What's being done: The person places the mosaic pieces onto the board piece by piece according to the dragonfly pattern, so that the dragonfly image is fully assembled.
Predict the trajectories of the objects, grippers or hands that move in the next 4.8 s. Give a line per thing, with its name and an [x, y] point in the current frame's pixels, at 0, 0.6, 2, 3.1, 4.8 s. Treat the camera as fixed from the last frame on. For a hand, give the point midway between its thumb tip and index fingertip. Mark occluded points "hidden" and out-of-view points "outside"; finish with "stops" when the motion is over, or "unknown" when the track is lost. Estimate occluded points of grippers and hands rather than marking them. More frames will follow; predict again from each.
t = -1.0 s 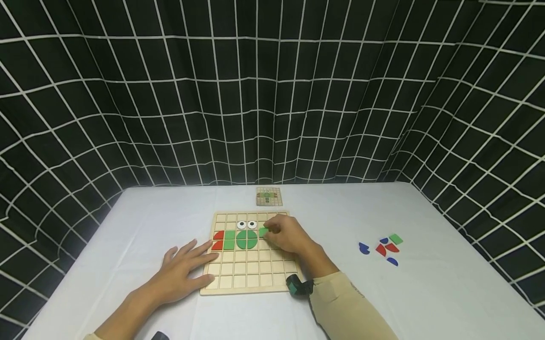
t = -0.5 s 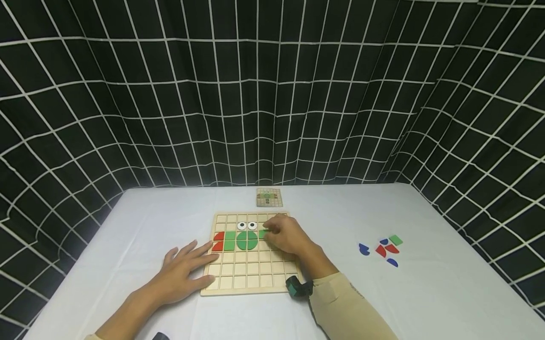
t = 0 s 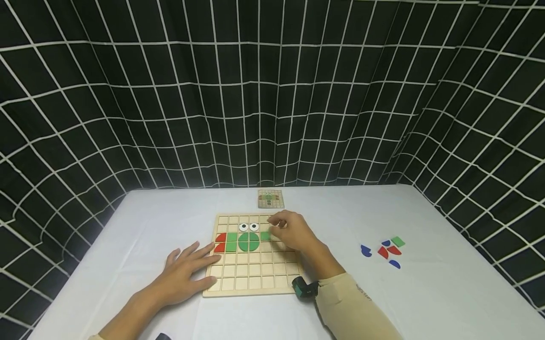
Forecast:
green square tile: [398, 242] [398, 242] [398, 242] [399, 242] [379, 213]
right hand: [275, 225] [308, 206] [406, 222] [406, 244] [385, 215]

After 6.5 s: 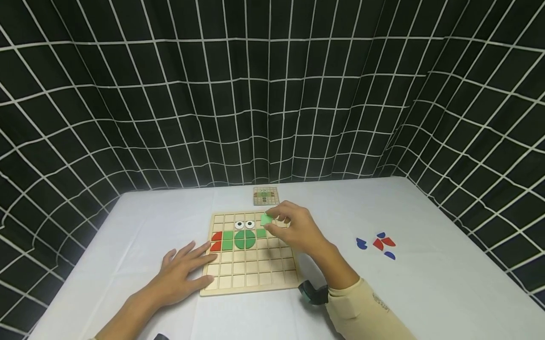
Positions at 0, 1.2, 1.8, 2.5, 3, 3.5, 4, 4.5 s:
green square tile: [267, 219] [261, 241] stops
right hand: [271, 222] [265, 242] [266, 242] [267, 240] [283, 223] [323, 216] [366, 216] [381, 226]

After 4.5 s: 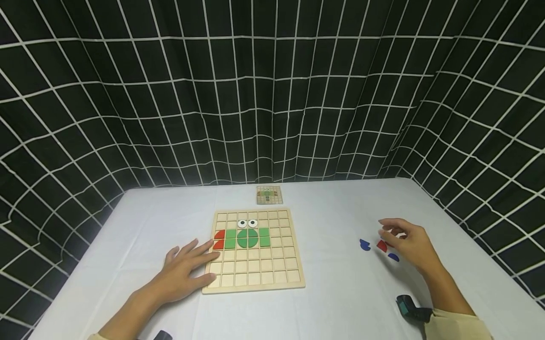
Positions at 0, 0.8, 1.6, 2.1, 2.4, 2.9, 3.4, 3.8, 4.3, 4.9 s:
red quarter-circle tile: [382, 246] [381, 244] [381, 245] [385, 243] [385, 241] [383, 242] [384, 240] [379, 228] [344, 214] [298, 209]
right hand: [386, 228] [384, 244] [383, 246] [386, 245] [385, 244] [384, 246] [385, 242] [381, 228] [346, 214] [299, 208]

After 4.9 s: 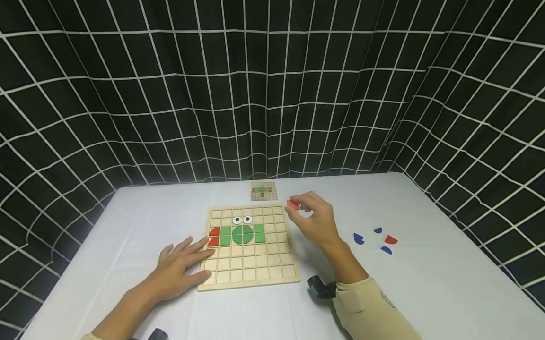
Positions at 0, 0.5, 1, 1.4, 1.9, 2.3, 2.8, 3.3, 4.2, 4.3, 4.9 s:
red quarter-circle tile: [293, 205] [273, 207] [272, 221] [270, 225] stops
right hand: [293, 204] [274, 208] [271, 221] [271, 225] [277, 218] [291, 203] [336, 200] [379, 205] [392, 234] [391, 236] [388, 236]

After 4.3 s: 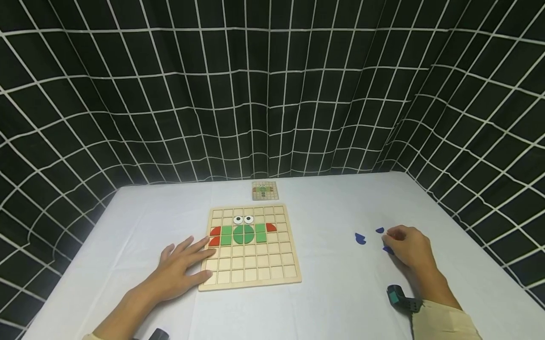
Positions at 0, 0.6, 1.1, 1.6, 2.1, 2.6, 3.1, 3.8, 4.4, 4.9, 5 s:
red quarter-circle tile: [393, 236] [389, 235] [390, 235] [390, 235] [383, 224] [350, 213] [308, 214] [274, 219] [274, 232] stops
right hand: [393, 236] [389, 236] [391, 238] [391, 237] [381, 222] [349, 212] [306, 213] [273, 219] [272, 233] stops

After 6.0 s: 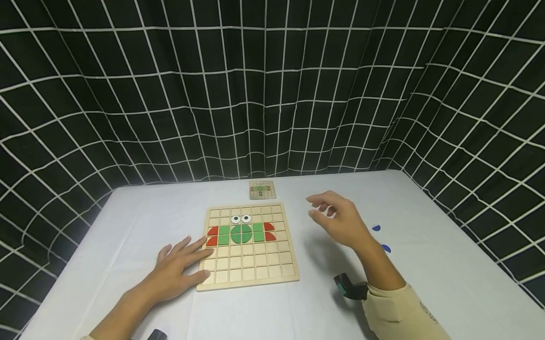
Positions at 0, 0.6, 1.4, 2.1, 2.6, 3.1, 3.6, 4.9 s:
blue semicircle tile: [358, 234] [358, 234] [358, 234] [348, 232] [345, 231] [346, 227] [335, 219] [247, 236]
right hand: [315, 207] [365, 205] [365, 230] [354, 228] [349, 233] [351, 230] [339, 221] [250, 237]

